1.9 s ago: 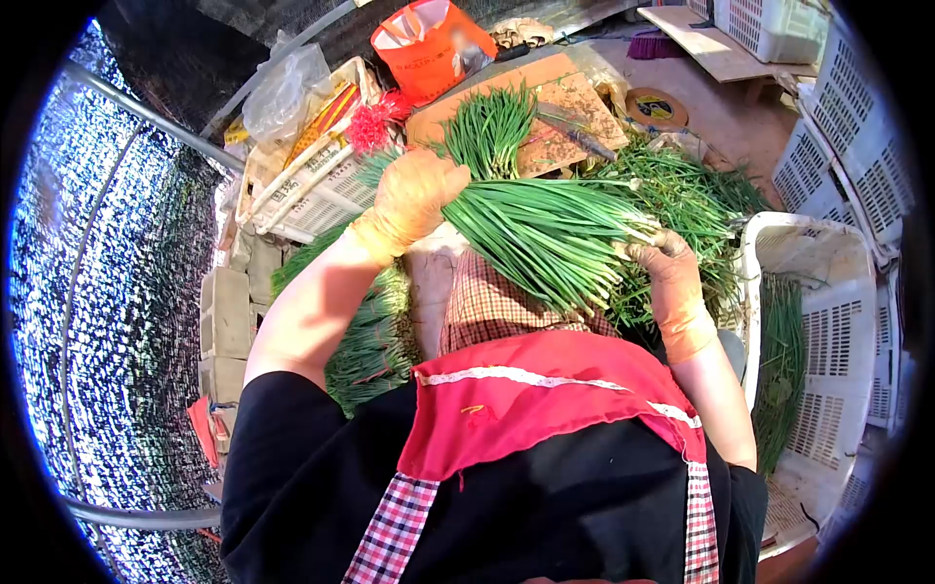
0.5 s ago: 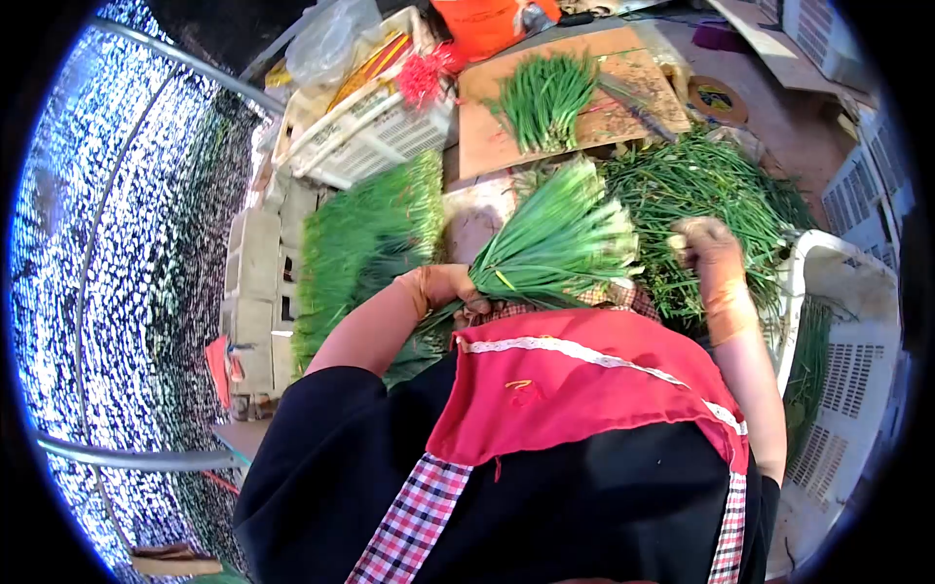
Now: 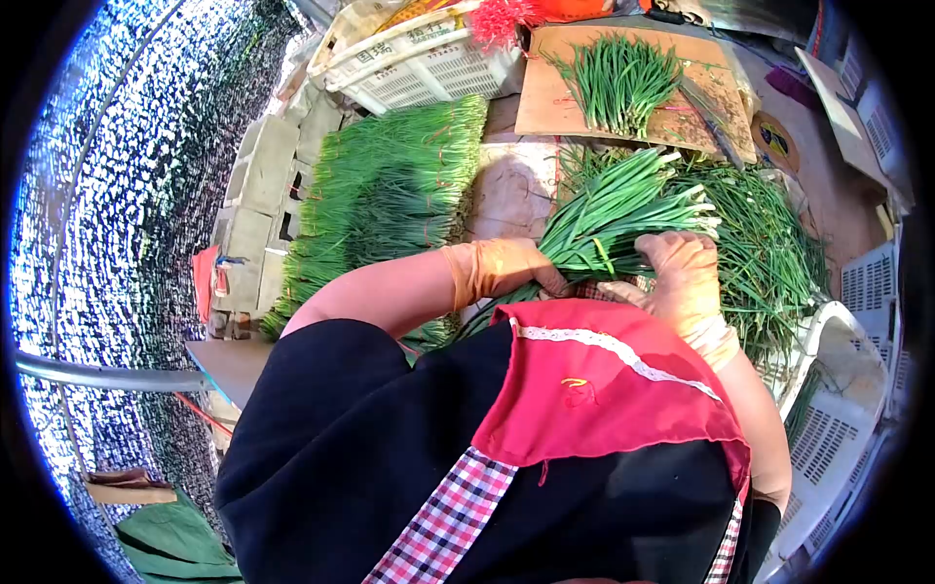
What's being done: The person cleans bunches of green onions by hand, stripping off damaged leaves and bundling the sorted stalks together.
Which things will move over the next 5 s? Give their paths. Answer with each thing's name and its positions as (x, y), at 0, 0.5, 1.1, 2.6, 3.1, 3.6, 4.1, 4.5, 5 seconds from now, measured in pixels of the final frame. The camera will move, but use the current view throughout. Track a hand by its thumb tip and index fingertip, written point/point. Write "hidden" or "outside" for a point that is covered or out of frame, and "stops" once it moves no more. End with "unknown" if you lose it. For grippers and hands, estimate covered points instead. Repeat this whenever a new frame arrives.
bunch of green onions: (606, 216) (609, 231) (602, 236) (603, 236) (605, 246) (602, 241) (608, 236) (609, 232) (606, 242)
left hand: (557, 296)/(554, 296) (554, 292)/(556, 288) (538, 301)/(566, 278) (540, 292)/(558, 272) (539, 288)/(556, 271) (541, 280)/(560, 268) (543, 284)/(578, 255) (540, 282)/(579, 259) (543, 285)/(564, 269)
right hand: (612, 287)/(645, 249) (687, 281)/(687, 270) (782, 260)/(786, 249) (674, 292)/(694, 241) (760, 291)/(766, 276) (708, 245)/(708, 237) (668, 253)/(663, 220) (668, 235)/(667, 217) (731, 238)/(744, 224)

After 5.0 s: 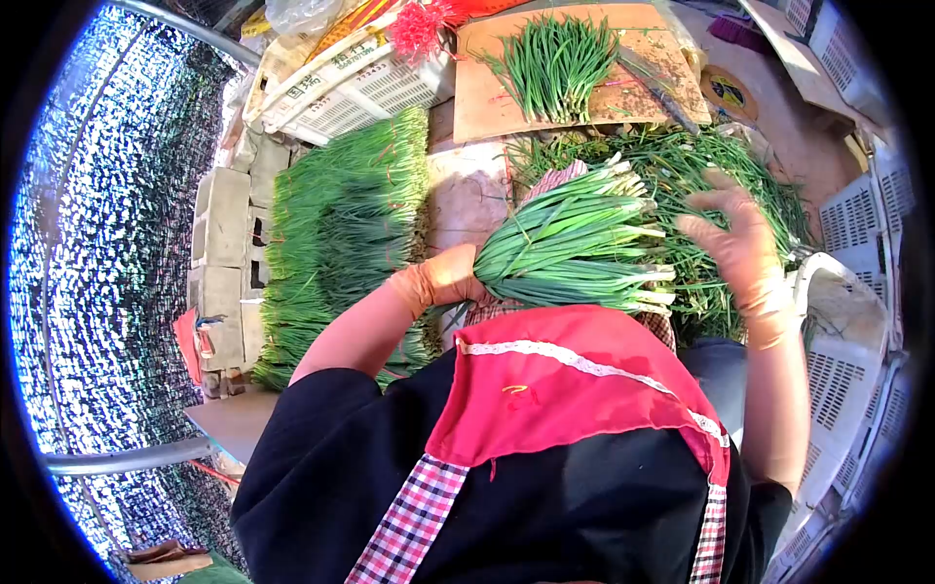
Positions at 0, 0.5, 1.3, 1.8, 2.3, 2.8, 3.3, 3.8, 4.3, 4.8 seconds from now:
bunch of green onions: (558, 248) (558, 260) (560, 251) (554, 209) (559, 212) (561, 211) (562, 216) (568, 220) stops
left hand: (500, 307)/(520, 284) (494, 292)/(505, 272) (503, 296)/(517, 273) (490, 276)/(502, 275) (501, 274)/(509, 275) (491, 276)/(504, 278) (498, 282)/(511, 279) (500, 281)/(514, 278) (510, 275)/(505, 278) (506, 283)/(518, 276)
right hand: (692, 223)/(705, 203) (676, 262)/(678, 248) (683, 235)/(675, 231) (705, 222)/(702, 231) (684, 208)/(683, 205) (767, 217)/(773, 198) (629, 220)/(625, 197) (633, 213)/(630, 205) (790, 223)/(796, 208) (632, 220)/(627, 205)

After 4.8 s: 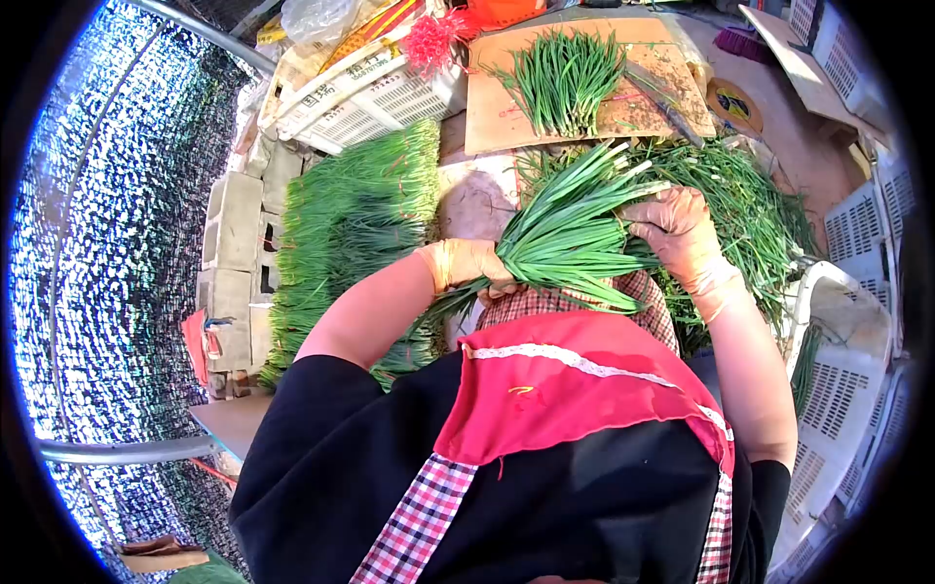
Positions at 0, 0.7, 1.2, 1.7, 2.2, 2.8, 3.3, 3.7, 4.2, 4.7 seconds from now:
bunch of green onions: (570, 234) (569, 232) (564, 225) (564, 225) (563, 224) (565, 226) (563, 226) (567, 226) (565, 223) (664, 70)
left hand: (514, 290)/(526, 284) (521, 288)/(518, 284) (511, 287)/(522, 290) (503, 281)/(514, 282) (499, 290)/(518, 286) (503, 283)/(515, 285) (488, 277)/(511, 283) (489, 279)/(508, 283) (509, 257)/(525, 240) outside
right hand: (636, 229)/(631, 215) (657, 230)/(671, 219) (775, 257)/(766, 258) (672, 267)/(667, 264) (666, 228)/(672, 216) (700, 216)/(698, 203) (666, 258)/(666, 250) (651, 241)/(642, 249) (712, 251)/(698, 258) (770, 218)/(756, 218)

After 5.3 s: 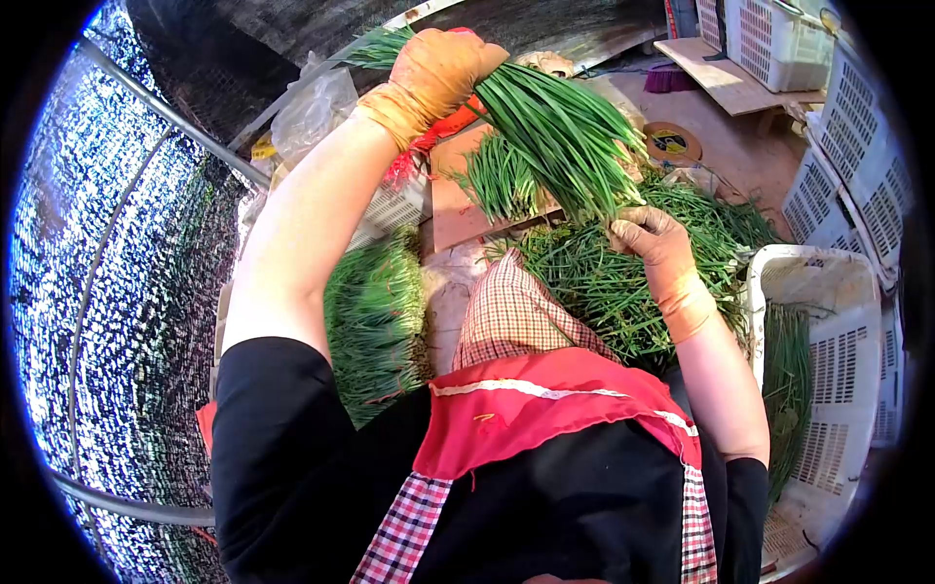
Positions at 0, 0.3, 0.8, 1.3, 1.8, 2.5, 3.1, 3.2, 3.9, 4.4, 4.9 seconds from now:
bunch of green onions: (552, 128) (564, 136) (544, 136) (554, 153) (569, 162) (571, 155) (574, 166) (577, 165) (614, 216) (635, 204) (578, 198)
left hand: (483, 71)/(483, 59) (487, 73)/(502, 65) (479, 80)/(484, 73) (494, 104)/(507, 92) (496, 114)/(513, 106) (502, 105)/(519, 98) (496, 123)/(512, 106) (488, 128)/(506, 109) (639, 185)/(649, 166) (582, 152)/(596, 109) (596, 183)/(611, 175)
right hand: (616, 227)/(615, 215) (622, 224)/(619, 216) (686, 270)/(695, 248) (632, 179)/(633, 179) (625, 262)/(630, 251) (643, 224)/(648, 223) (667, 239)/(674, 237) (687, 237)/(685, 239) (597, 167)/(613, 117) (649, 144)/(629, 148) (541, 140)/(549, 136)

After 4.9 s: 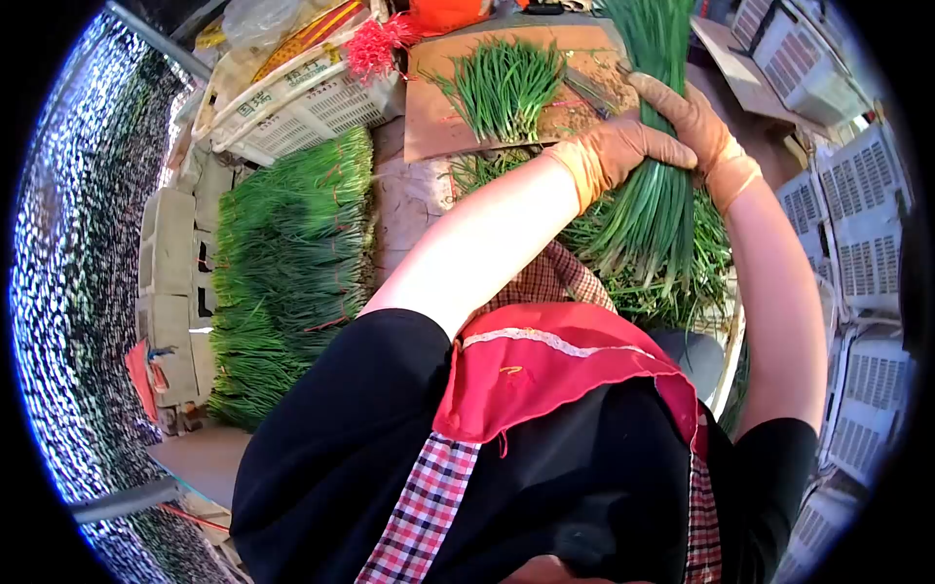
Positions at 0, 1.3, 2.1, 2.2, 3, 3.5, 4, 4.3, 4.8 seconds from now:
bunch of green onions: (657, 161) (566, 100) (579, 98) (579, 90) (532, 75) (535, 82) (648, 122) (694, 139) (717, 128)
left hand: (689, 157)/(697, 151) (528, 51)/(582, 56) (536, 53)/(585, 54) (538, 48)/(587, 50) (479, 51)/(524, 40) (480, 37)/(531, 30) (660, 124)/(666, 105) (705, 120)/(699, 116) (687, 264)/(697, 201)
right hand: (642, 84)/(633, 78) (642, 174)/(672, 117) (625, 139)/(639, 100) (634, 136)/(643, 99) (701, 211)/(705, 200) (691, 157)/(683, 162) (623, 248)/(618, 182) (637, 214)/(628, 202) (646, 201)/(648, 173)

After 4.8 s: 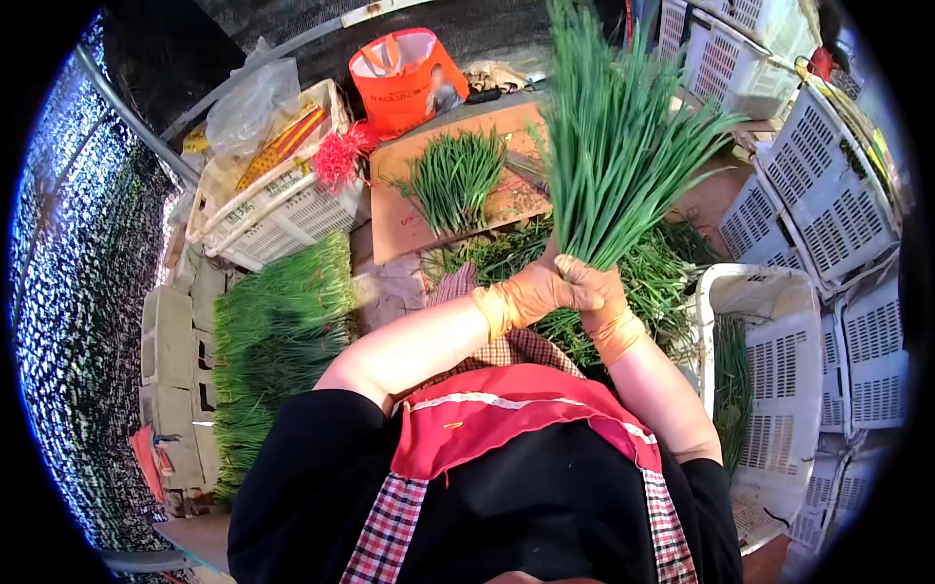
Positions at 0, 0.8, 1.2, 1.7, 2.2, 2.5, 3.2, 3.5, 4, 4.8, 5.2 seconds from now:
bunch of green onions: (611, 175) (605, 176) (574, 169) (547, 176) (541, 188) (509, 191) (467, 250) (467, 246) (478, 251) (467, 253) (470, 250)
left hand: (599, 304)/(610, 246) (591, 308)/(593, 250) (579, 310)/(590, 261) (550, 295)/(556, 265) (526, 306)/(532, 285) (505, 303)/(515, 270) (446, 346)/(453, 332) (446, 350)/(453, 334) (456, 351)/(472, 306) (456, 346)/(476, 306) (448, 352)/(465, 321)
right hand: (560, 260)/(562, 235) (592, 240)/(586, 209) (591, 240)/(578, 209) (639, 244)/(651, 226) (643, 224)/(639, 222) (617, 235)/(611, 209) (642, 285)/(633, 261) (601, 248)/(584, 227) (606, 218)/(607, 207) (536, 250)/(534, 253) (571, 295)/(580, 279)

